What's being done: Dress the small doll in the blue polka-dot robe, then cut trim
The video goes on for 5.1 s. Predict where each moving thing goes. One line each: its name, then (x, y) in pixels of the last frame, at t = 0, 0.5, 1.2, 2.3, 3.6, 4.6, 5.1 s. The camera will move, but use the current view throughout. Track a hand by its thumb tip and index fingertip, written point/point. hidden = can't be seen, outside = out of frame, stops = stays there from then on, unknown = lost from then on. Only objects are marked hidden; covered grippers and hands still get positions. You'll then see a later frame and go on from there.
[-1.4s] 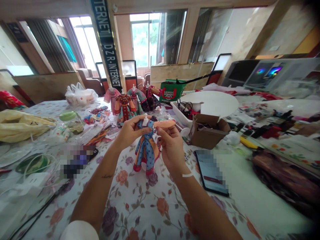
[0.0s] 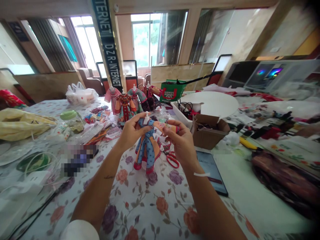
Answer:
small doll in blue polka-dot robe: (147, 145) (149, 146) (149, 151) (147, 150) (155, 139) (155, 139) (153, 141)
left hand: (153, 127)/(150, 114) (154, 130)/(151, 113) (147, 130)/(148, 121) (139, 144)/(143, 141) (152, 130)/(152, 130) (148, 132)/(149, 132) (151, 138)/(154, 135)
right hand: (165, 127)/(169, 121) (157, 127)/(156, 125) (155, 147)/(158, 132) (149, 137)/(151, 127) (158, 122)/(159, 121) (158, 122)/(159, 120) (154, 123)/(157, 122)

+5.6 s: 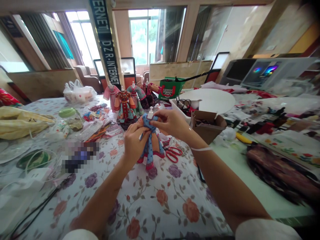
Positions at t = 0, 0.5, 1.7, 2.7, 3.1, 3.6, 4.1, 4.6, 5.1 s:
small doll in blue polka-dot robe: (150, 139) (150, 140) (145, 141) (139, 139) (139, 139) (139, 138) (140, 139) (151, 146) (150, 145)
left hand: (149, 130)/(150, 130) (145, 134)/(148, 136) (144, 134)/(133, 104) (144, 129)/(140, 112) (145, 129)/(140, 112) (146, 129)/(141, 113) (147, 131)/(142, 114) (149, 137)/(147, 117) (150, 125)/(151, 119)
right hand: (151, 122)/(152, 121) (151, 124)/(152, 122) (144, 125)/(144, 117) (148, 133)/(145, 127) (148, 133)/(147, 128) (148, 137)/(145, 127) (147, 142)/(147, 129) (159, 149)/(161, 136) (181, 140)/(181, 125)

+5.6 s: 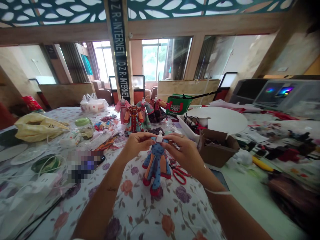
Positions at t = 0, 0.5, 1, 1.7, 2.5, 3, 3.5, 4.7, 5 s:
small doll in blue polka-dot robe: (158, 163) (157, 164) (157, 165) (154, 158) (148, 166) (145, 160) (140, 157) (147, 152) (145, 154)
left hand: (157, 141)/(158, 137) (158, 143)/(158, 139) (130, 146)/(130, 140) (142, 157)/(145, 155) (146, 157)/(149, 156) (128, 147)/(130, 142) (144, 150)/(141, 121) (150, 146)/(145, 122) (149, 148)/(144, 122)
right hand: (163, 143)/(161, 141) (161, 146)/(158, 143) (166, 135)/(162, 126) (153, 132)/(154, 129) (144, 134)/(146, 130) (140, 127)/(145, 125) (136, 128)/(140, 128) (142, 125)/(147, 126) (140, 126)/(144, 126)

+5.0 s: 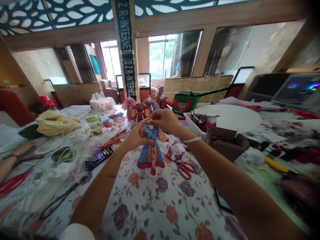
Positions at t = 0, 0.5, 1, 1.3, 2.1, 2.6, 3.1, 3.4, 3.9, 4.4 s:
small doll in blue polka-dot robe: (151, 147) (152, 144) (154, 143) (154, 144) (158, 121) (141, 129) (154, 129) (145, 128) stops
left hand: (155, 142)/(150, 118) (144, 142)/(142, 141) (156, 135)/(145, 134) (156, 136)/(146, 134) (116, 137)/(114, 138) (124, 151)/(124, 149) (138, 151)/(141, 152) (124, 154)/(127, 154) (128, 154)/(132, 151) (130, 154)/(134, 153)
right hand: (146, 121)/(151, 121) (149, 119)/(153, 119) (150, 118)/(155, 119) (150, 118)/(154, 119) (156, 99)/(159, 99) (142, 105)/(143, 105) (150, 105)/(153, 105) (143, 108)/(144, 108) stops

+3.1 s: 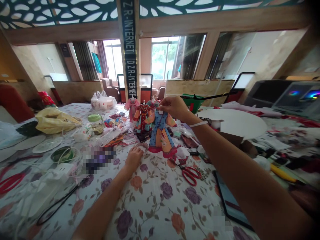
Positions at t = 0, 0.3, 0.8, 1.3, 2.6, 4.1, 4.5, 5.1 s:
small doll in blue polka-dot robe: (161, 132) (150, 131) stops
left hand: (141, 153)/(144, 155) (126, 156)/(129, 157) (131, 156)/(135, 154) (133, 157)/(137, 156) unknown
right hand: (157, 107)/(160, 107) (149, 110)/(150, 110) (149, 111)/(150, 111) (150, 110)/(151, 111) (157, 164)/(157, 168) (158, 166)/(157, 170) stops

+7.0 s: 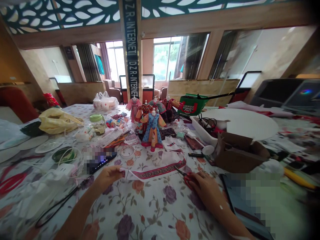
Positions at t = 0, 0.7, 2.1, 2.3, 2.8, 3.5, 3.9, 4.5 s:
red-handled scissors: (189, 179) (187, 185) (183, 187) (183, 187) (183, 187) (183, 187) (183, 187) (182, 192)
white fabric strip with red patterned trim: (158, 169) (151, 181) (170, 184) (170, 184) (170, 184) (170, 184) (170, 184) (167, 192)
left hand: (125, 174)/(126, 174) (137, 192)/(140, 179) (147, 124)/(148, 120) (148, 124)/(146, 125) (147, 122)/(145, 125) (148, 124)/(146, 125) (145, 128)/(143, 125) (158, 194)/(155, 187)
right hand: (189, 179)/(189, 177) (185, 182)/(181, 178) (184, 178)/(179, 174) (172, 140)/(170, 137) (161, 123)/(162, 127) (161, 125)/(162, 128) (163, 128)/(162, 127) (184, 194)/(178, 187)

